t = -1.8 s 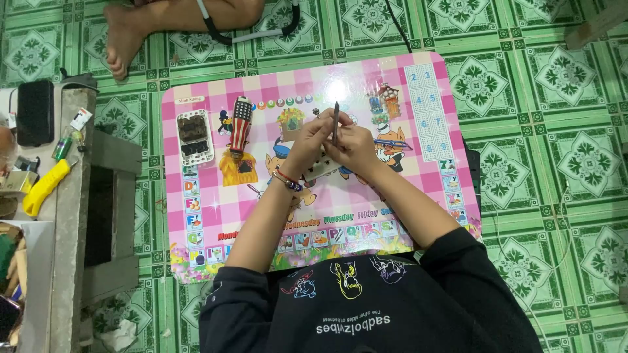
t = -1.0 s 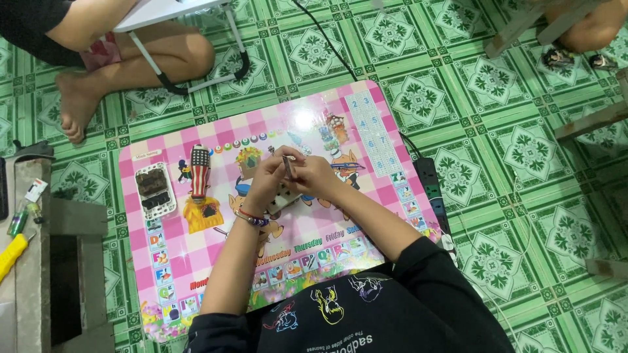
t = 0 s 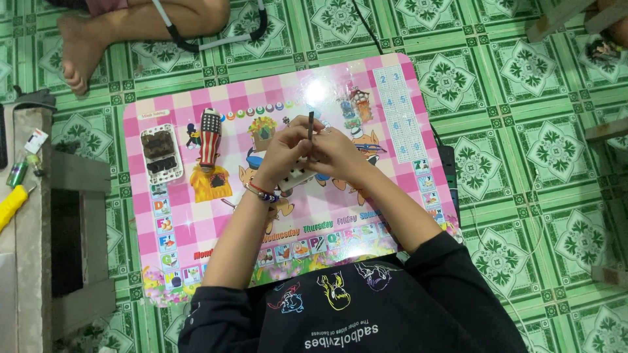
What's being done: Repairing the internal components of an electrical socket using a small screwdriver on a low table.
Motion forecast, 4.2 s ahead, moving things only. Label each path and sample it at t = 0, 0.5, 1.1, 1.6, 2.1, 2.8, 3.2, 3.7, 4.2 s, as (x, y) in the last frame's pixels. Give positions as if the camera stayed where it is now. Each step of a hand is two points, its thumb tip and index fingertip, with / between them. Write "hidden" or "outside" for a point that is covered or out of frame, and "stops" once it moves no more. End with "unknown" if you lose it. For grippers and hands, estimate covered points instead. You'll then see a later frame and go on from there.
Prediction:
thin metal screwdriver shaft: (310, 130) (326, 130) (332, 140) (324, 132) (345, 134) (338, 140) (330, 128) (320, 129) (346, 122)
left hand: (311, 144)/(319, 147) (294, 128)/(322, 122) stops
right hand: (302, 161)/(308, 156) (301, 158)/(303, 152) (311, 156)/(310, 149) (303, 153)/(307, 147) (318, 152)/(317, 143) (314, 155)/(313, 149) (311, 153)/(309, 144) (308, 154)/(305, 143) (318, 146)/(319, 139)

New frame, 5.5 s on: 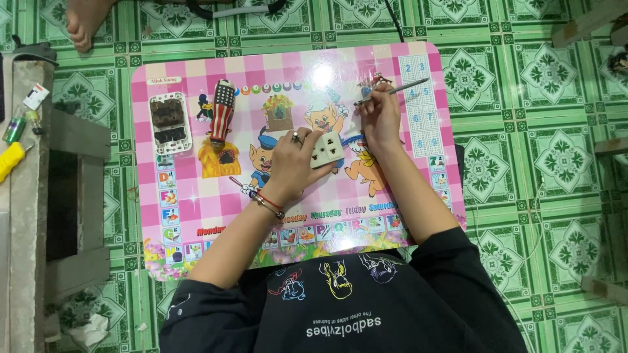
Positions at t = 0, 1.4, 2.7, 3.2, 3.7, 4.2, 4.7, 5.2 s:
thin metal screwdriver shaft: (394, 91) (391, 90) (390, 88) (390, 89) (363, 106) (349, 123) (350, 122) (355, 120)
cream plastic socket cover: (318, 152) (281, 122) (317, 149) (318, 150) (314, 150) (314, 156) stops
left hand: (336, 162)/(322, 133) (282, 131)/(277, 115) (333, 160)/(323, 135) (333, 162)/(328, 135) (321, 150)/(311, 130) (315, 146)/(309, 144) stops
right hand: (374, 91)/(378, 88) (371, 89)/(377, 89) (381, 82)/(375, 85) (380, 83)/(375, 87) (344, 109)/(344, 114) (319, 133)/(324, 132) (325, 131)/(326, 132) (335, 124)/(332, 130)

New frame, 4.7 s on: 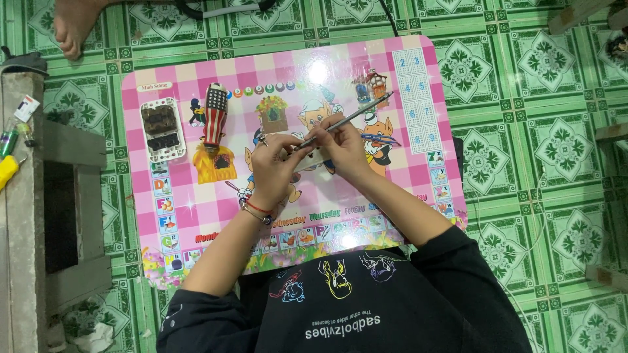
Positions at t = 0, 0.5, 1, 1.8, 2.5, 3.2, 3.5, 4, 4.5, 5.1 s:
thin metal screwdriver shaft: (344, 121) (350, 118) (357, 114) (366, 108) (341, 143) (333, 122) (329, 114) (318, 119) (313, 123) (329, 120)
left hand: (311, 147)/(302, 144) (311, 146)/(303, 144) (311, 147)/(305, 144) (320, 151)/(309, 135) (326, 160)/(314, 136) (324, 158)/(312, 133) (323, 159)/(311, 133) (324, 165)/(312, 136) stops
right hand: (320, 130)/(321, 130) (329, 123)/(327, 128) (334, 123)/(331, 127) (339, 117)/(334, 125) (318, 142)/(321, 145) (316, 135)/(309, 129) (319, 133)/(311, 128) (308, 135)/(312, 135) stops

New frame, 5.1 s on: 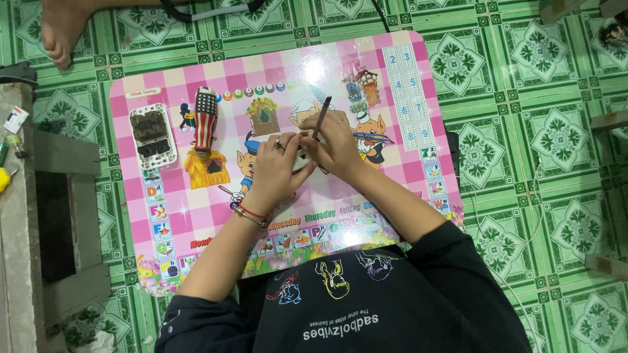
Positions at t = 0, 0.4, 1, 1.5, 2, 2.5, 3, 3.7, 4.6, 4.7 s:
thin metal screwdriver shaft: (321, 118) (317, 128) (315, 113) (328, 111) (317, 121) (308, 131) (297, 137) (314, 118) stops
left hand: (318, 162)/(304, 137) (318, 162)/(305, 135) (319, 160)/(304, 135) (319, 160)/(306, 133) (318, 161)/(308, 135) (319, 163)/(304, 126) (297, 150)/(304, 126) (322, 114)/(316, 107) (311, 125)/(318, 123) (311, 129)/(316, 121)
right hand: (300, 138)/(301, 130) (296, 137)/(307, 138) (298, 130)/(309, 133) (310, 131)/(301, 117) (296, 131)/(309, 134) (294, 140)/(306, 139) (294, 150)/(294, 149) (305, 139)/(304, 135) (309, 137)/(305, 144) (305, 140)/(301, 141)

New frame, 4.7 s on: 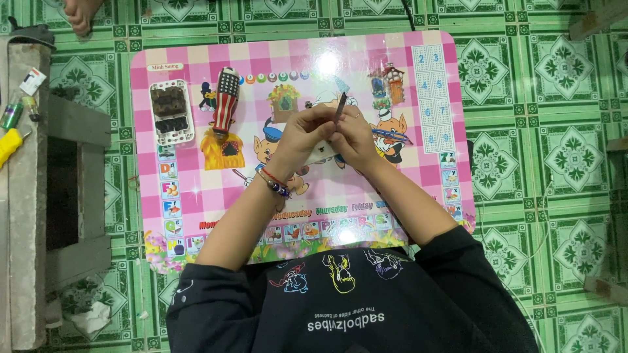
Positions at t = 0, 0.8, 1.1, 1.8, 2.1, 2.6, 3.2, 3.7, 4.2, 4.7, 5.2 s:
thin metal screwdriver shaft: (339, 111) (339, 89) (364, 71) (380, 73) (378, 74) (378, 73) (379, 71) (379, 72) (378, 73) (379, 73) (386, 77)
cream plastic socket cover: (319, 152) (319, 152) (319, 152) (335, 143) (335, 142) (334, 142) (334, 141) (334, 141) (333, 143) (319, 145) (331, 143)
left hand: (334, 122)/(339, 115) (317, 103)/(325, 99) (304, 97)/(319, 94) (332, 142)/(329, 141) (329, 141)/(327, 141) (334, 139)/(325, 141) (341, 139)/(324, 140) (333, 138)/(326, 138) (334, 131)/(323, 134) (294, 107)/(283, 111) (342, 155)/(324, 128)
right hand: (328, 133)/(321, 134) (328, 125)/(320, 126) (340, 111)/(330, 113) (362, 93)/(351, 100) (360, 94)/(350, 101) (360, 93)/(350, 100) (359, 93)/(349, 100) (360, 93)/(349, 100) (359, 93)/(349, 100) (360, 93)/(350, 98) (358, 93)/(359, 90)

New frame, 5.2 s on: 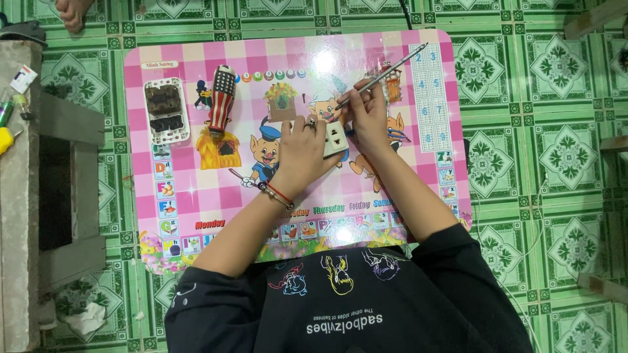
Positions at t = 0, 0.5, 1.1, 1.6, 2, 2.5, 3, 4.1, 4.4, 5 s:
thin metal screwdriver shaft: (384, 75) (384, 74) (375, 99) (364, 103) (374, 93) (380, 91) (380, 92) (384, 101) stops
cream plastic socket cover: (328, 140) (324, 125) (267, 101) (266, 103) (282, 96) (331, 136) (332, 130) (330, 136) stops
left hand: (339, 153)/(321, 125) (345, 143)/(316, 111) (237, 79)/(272, 72) (238, 81)/(267, 73) (284, 90)/(288, 91) (346, 147)/(333, 111) (352, 141)/(333, 104) (324, 116)/(320, 102) (324, 116)/(322, 102) (329, 118)/(325, 133)
right hand: (355, 90)/(356, 87) (355, 89)/(358, 85) (351, 94)/(346, 95) (337, 107)/(334, 99) (363, 85)/(357, 83) (370, 86)/(363, 79) (369, 88)/(363, 79) (370, 97)/(358, 99) (371, 96)/(360, 97) (365, 95)/(357, 97)

